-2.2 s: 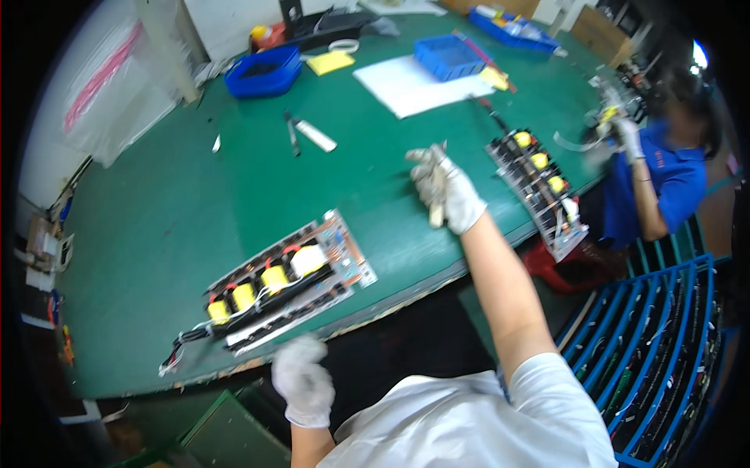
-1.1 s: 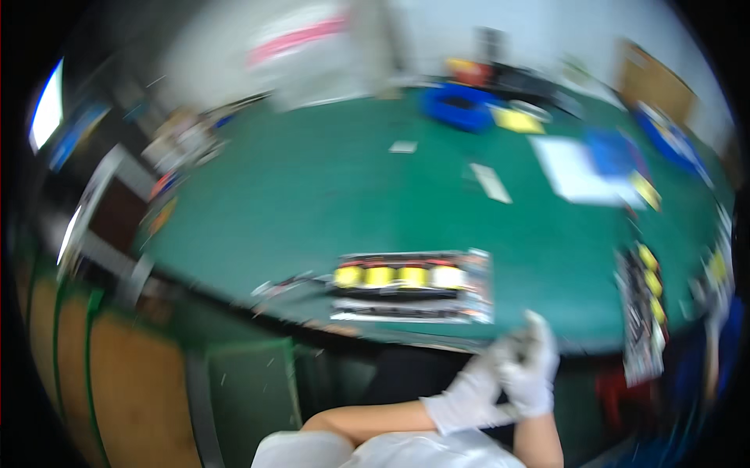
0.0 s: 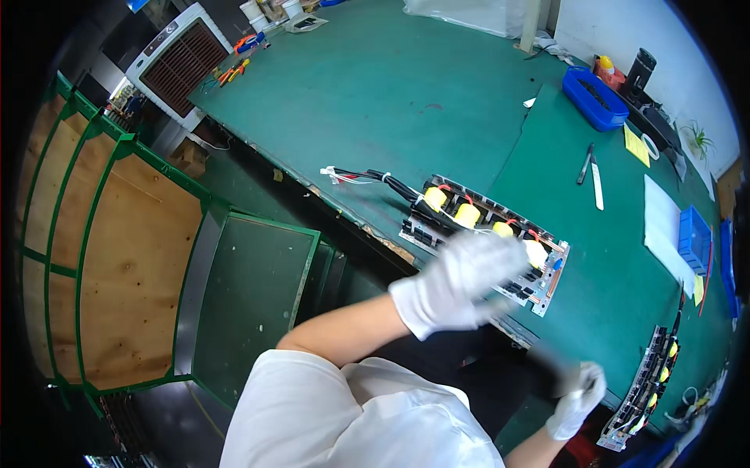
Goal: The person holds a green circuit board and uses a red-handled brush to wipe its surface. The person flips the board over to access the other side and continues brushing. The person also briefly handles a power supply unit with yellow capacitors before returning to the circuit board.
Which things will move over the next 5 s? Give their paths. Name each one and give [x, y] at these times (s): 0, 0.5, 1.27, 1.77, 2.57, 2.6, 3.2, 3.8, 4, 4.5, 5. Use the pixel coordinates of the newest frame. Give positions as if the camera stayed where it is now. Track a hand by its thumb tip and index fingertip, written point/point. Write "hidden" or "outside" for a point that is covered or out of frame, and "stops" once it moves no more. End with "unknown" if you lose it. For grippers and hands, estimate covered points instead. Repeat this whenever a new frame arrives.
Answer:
green circuit board with yellow transformers and cable: [480, 232] [492, 261] [543, 293] [552, 304] [553, 304] [553, 304] [555, 304] [543, 288] [552, 302] [562, 305] [549, 298]
blade with white taped handle: [567, 379] [592, 365] [620, 344] [612, 333] [612, 336] [613, 335] [613, 334] [616, 337] [611, 330] [615, 333] [592, 328]
left hand: [509, 301]/[526, 261] [469, 263]/[480, 234] [522, 289]/[545, 257] [524, 297]/[551, 266] [457, 273]/[459, 249] [450, 270]/[448, 254] [465, 251]/[489, 214] [470, 261]/[488, 215] [480, 266]/[487, 215] [487, 271]/[507, 217] [473, 281]/[502, 221]
right hand: [579, 369]/[575, 374] [580, 332]/[591, 338] [616, 341]/[615, 349] [612, 339]/[609, 349] [610, 341]/[608, 351] [610, 341]/[609, 351] [610, 342]/[608, 349] [614, 338]/[611, 349] [607, 337]/[608, 345] [612, 339]/[610, 347] [587, 332]/[582, 346]

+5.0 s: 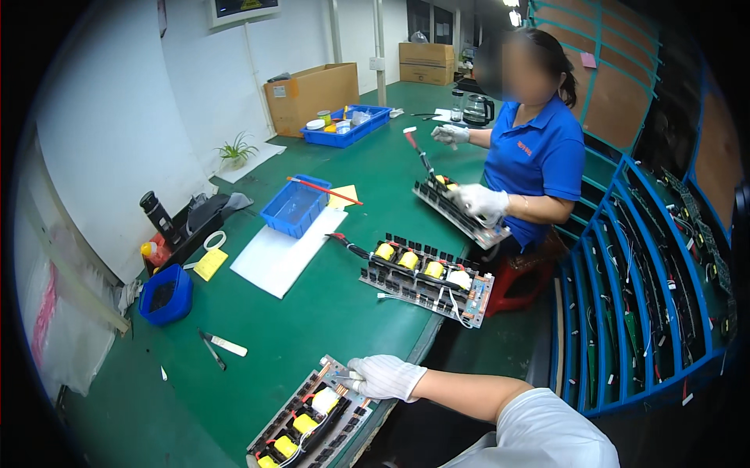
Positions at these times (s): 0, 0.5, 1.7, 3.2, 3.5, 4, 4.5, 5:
green circuit board with yellow transformers and cable: [313, 424] [327, 438] [311, 448] [326, 441] [328, 440] [321, 441] [308, 439] [313, 430]
blade with white taped handle: [345, 373] [387, 389] [397, 367] [303, 372] [295, 386] [278, 410] [245, 447] [190, 426]
left hand: outside/[247, 457] outside outside/[254, 467] outside outside outside outside outside
right hand: [346, 382]/[364, 378] [373, 396]/[374, 374] [378, 369]/[378, 353] [296, 373]/[306, 366] [291, 395]/[300, 385] [266, 413]/[280, 403] [244, 450]/[253, 444] [194, 435]/[186, 412]

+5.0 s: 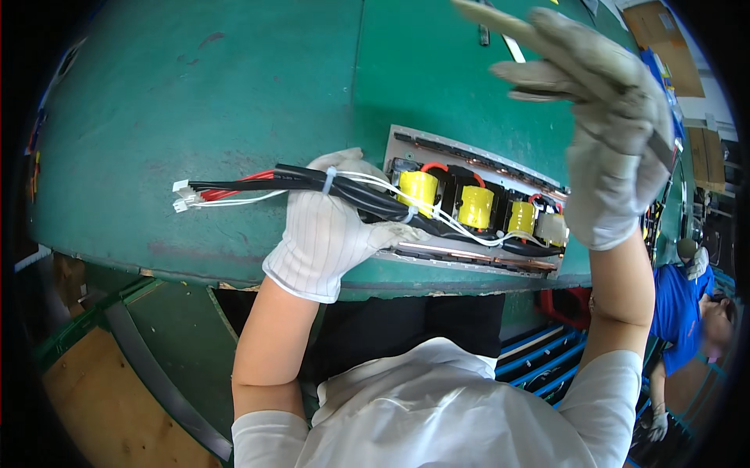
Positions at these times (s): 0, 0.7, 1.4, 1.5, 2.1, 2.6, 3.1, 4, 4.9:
green circuit board with yellow transformers and cable: [475, 208] [475, 211] [463, 230] [463, 223] [482, 214] [544, 235] [496, 208] [181, 415] [224, 400]
blade with white taped handle: [562, 61] [602, 291] [575, 285] [571, 289] [515, 344] [570, 362] [559, 358] [561, 204] [530, 164]
left hand: [414, 237]/[377, 192] [306, 222]/[328, 195] [270, 212]/[313, 168] [261, 217]/[310, 172] [302, 187]/[309, 163] [501, 242]/[534, 184] [470, 229]/[485, 177] [170, 428]/[163, 379] [225, 409]/[229, 386]
right hand: [637, 126]/[561, 38] [641, 304]/[635, 296] [604, 294]/[593, 294] [607, 300]/[593, 298] [577, 317]/[534, 331] [594, 344]/[573, 346] [578, 346]/[560, 347] [596, 201]/[575, 179] [188, 353]/[176, 320]

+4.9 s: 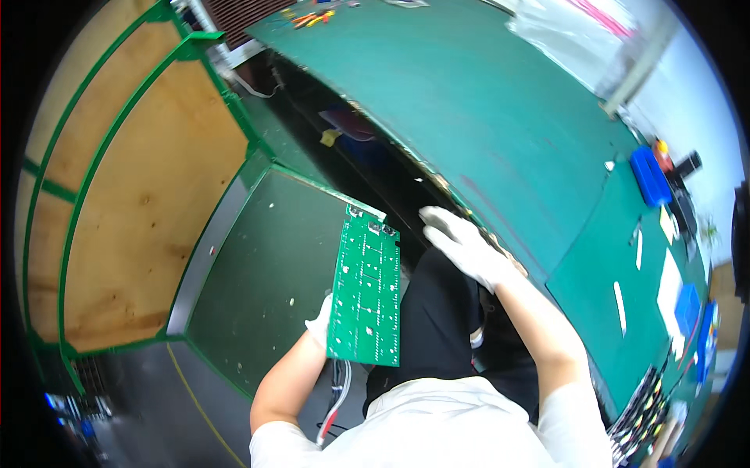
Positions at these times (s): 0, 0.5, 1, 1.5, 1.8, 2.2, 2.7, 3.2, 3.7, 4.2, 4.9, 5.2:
green circuit board with yellow transformers and cable: [366, 287] [439, 349] [460, 371] [487, 333] [502, 277] [492, 298] [489, 318] [491, 333] [503, 340] [514, 344] [549, 342] [588, 334]
left hand: [362, 291]/[379, 284] [425, 338]/[437, 338] [439, 342]/[432, 350] unknown
right hand: [429, 232]/[426, 215] [499, 327]/[464, 294] [530, 389]/[508, 356] [555, 356]/[534, 339] [576, 331]/[550, 310] [564, 341]/[540, 327] [582, 348]/[542, 323] [595, 358]/[563, 330] [604, 362]/[577, 332] [605, 367]/[582, 342] [619, 368]/[604, 344] [634, 370]/[626, 348]

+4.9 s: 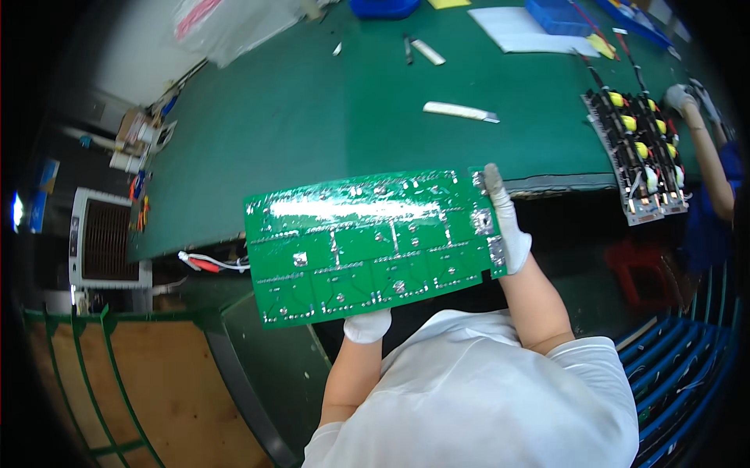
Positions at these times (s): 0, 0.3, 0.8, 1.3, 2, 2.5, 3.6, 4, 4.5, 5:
green circuit board with yellow transformers and cable: [375, 243] [402, 191] [469, 55] [479, 47] [472, 24] [464, 42] [473, 28] stops
red-handled brush: [594, 26] [594, 26] [594, 26] [588, 26] [610, 5] [599, 9] [594, 11] [617, 32] [619, 49] [617, 45]
left hand: [355, 269]/[360, 270] [356, 230]/[373, 197] [406, 54]/[436, 42] [434, 36]/[455, 29] [429, 25]/[445, 13] [419, 42]/[435, 27] [435, 24]/[451, 17] [433, 32]/[453, 23] [435, 30]/[452, 22] [430, 33]/[450, 21]
right hand: [495, 162]/[450, 167] [530, 135]/[489, 133] [570, 28]/[547, 39] [600, 54]/[605, 39] [611, 1]/outside outside/[593, 8] outside/[587, 10] [620, 22]/[618, 30] [636, 48]/[631, 48] [636, 43]/[629, 48]

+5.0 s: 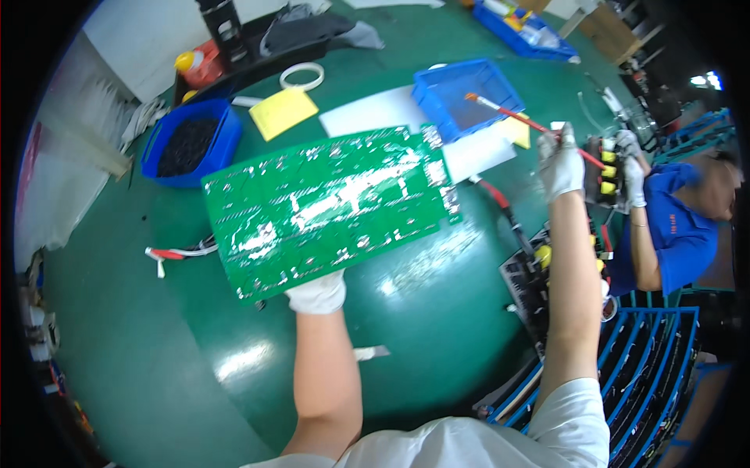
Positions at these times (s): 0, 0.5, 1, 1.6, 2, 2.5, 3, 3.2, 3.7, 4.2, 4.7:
green circuit board with yellow transformers and cable: [330, 208] [330, 209] [332, 218] [336, 220] hidden hidden hidden hidden [335, 227] stops
red-handled brush: [539, 128] [539, 129] [525, 124] [421, 193] [425, 213] [448, 202] [458, 200] [458, 192] [452, 195] [472, 185] [475, 181]
left hand: [266, 242]/[291, 196] [268, 245]/[288, 203] [272, 245]/[285, 211] [274, 250]/[291, 217] unknown
right hand: [569, 125]/[557, 131] [567, 133]/[554, 133] [575, 151]/[565, 149] [504, 198]/[483, 194] [497, 230]/[480, 221] [508, 220]/[503, 216] [518, 213]/[509, 204] [520, 205]/[512, 194] [505, 210]/[502, 198] [536, 188]/[521, 180] [527, 179]/[517, 170]

